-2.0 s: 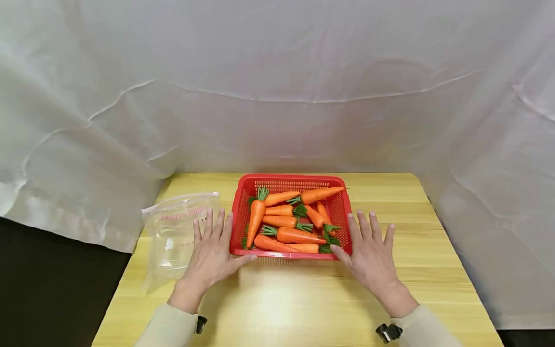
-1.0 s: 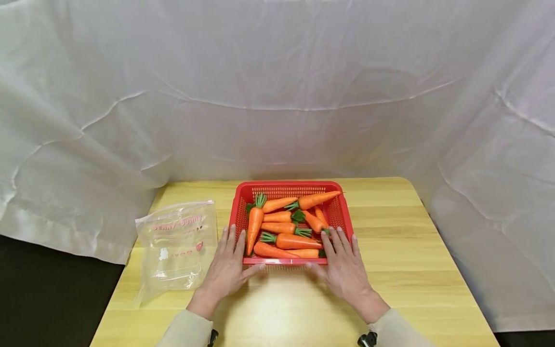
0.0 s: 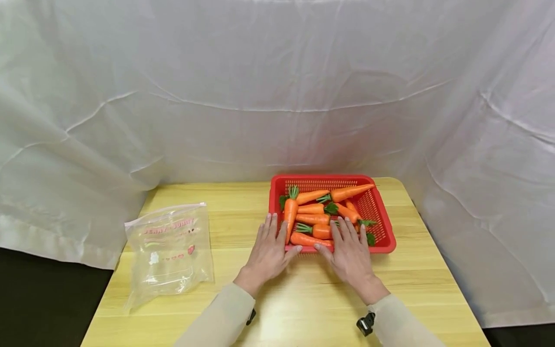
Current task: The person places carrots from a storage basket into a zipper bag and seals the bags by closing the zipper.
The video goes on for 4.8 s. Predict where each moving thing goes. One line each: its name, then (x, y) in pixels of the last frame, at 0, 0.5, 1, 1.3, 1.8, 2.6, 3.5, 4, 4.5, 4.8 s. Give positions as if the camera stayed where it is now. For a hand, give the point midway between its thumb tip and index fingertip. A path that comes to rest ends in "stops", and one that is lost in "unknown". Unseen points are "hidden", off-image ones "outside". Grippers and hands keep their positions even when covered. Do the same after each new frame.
red plastic basket: (330, 214) (340, 208) (348, 204) (357, 203) (366, 199) (369, 194) stops
clear zipper bag: (169, 254) (169, 254) (169, 254) (169, 254) (169, 254) (169, 254) (169, 254) (170, 250) (177, 248) (198, 242)
left hand: (294, 234) (301, 229) (303, 227) unknown
right hand: (326, 233) (339, 227) (349, 226) (343, 226) (353, 219) (352, 215) (318, 219) (314, 223) stops

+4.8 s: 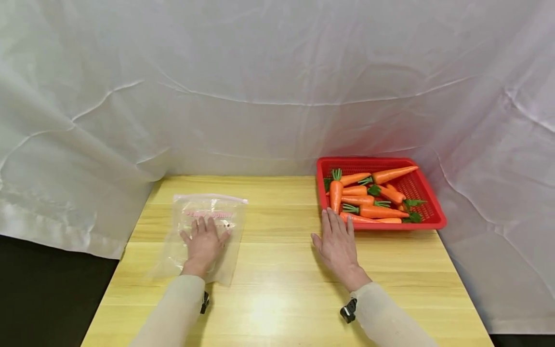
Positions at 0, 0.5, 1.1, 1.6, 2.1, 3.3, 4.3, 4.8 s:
clear zipper bag: (202, 238) (239, 234) (254, 238) (237, 246) (236, 246) (247, 238) (255, 231) (262, 235)
left hand: (221, 223) (261, 226) (267, 252) (249, 251) (276, 237) (276, 229) (243, 223) (257, 222)
right hand: (320, 222) (320, 222) (320, 222) (316, 226) (298, 243) (291, 240) (303, 235) (302, 241)

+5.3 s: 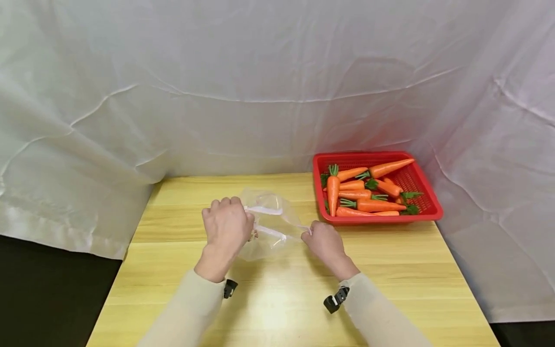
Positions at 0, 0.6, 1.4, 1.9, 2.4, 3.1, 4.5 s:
clear zipper bag: (260, 226) (245, 245) (250, 243) (242, 245) (248, 240) (255, 235) (244, 234)
left hand: (246, 218) (259, 229) (265, 227) (268, 228) (271, 233) (269, 226) (269, 223)
right hand: (308, 237) (292, 249) (300, 245) (294, 239) (296, 237) (302, 234) (311, 223)

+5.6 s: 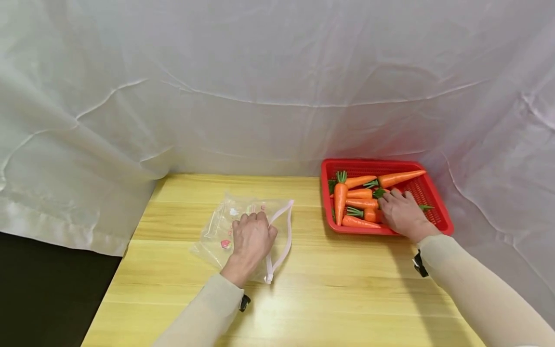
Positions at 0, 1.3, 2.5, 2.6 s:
orange carrot with green stalks: (381, 216) (382, 211) (386, 197) (384, 197)
right hand: (382, 209) (386, 209) (391, 199) (389, 198)

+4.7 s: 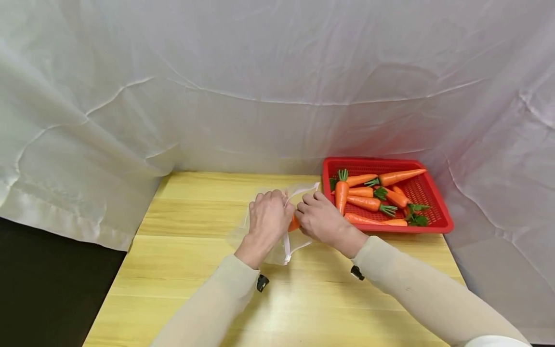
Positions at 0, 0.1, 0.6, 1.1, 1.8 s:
orange carrot with green stalks: (297, 223) (296, 225) hidden hidden (282, 227)
left hand: (287, 206) (287, 206) (287, 207) (283, 205) (273, 207)
right hand: (304, 219) (302, 221) (293, 226) (301, 221) (344, 207)

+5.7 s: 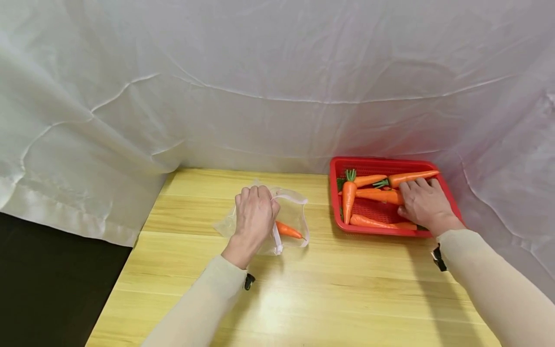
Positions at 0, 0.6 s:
orange carrot with green stalks: (382, 196) (369, 196)

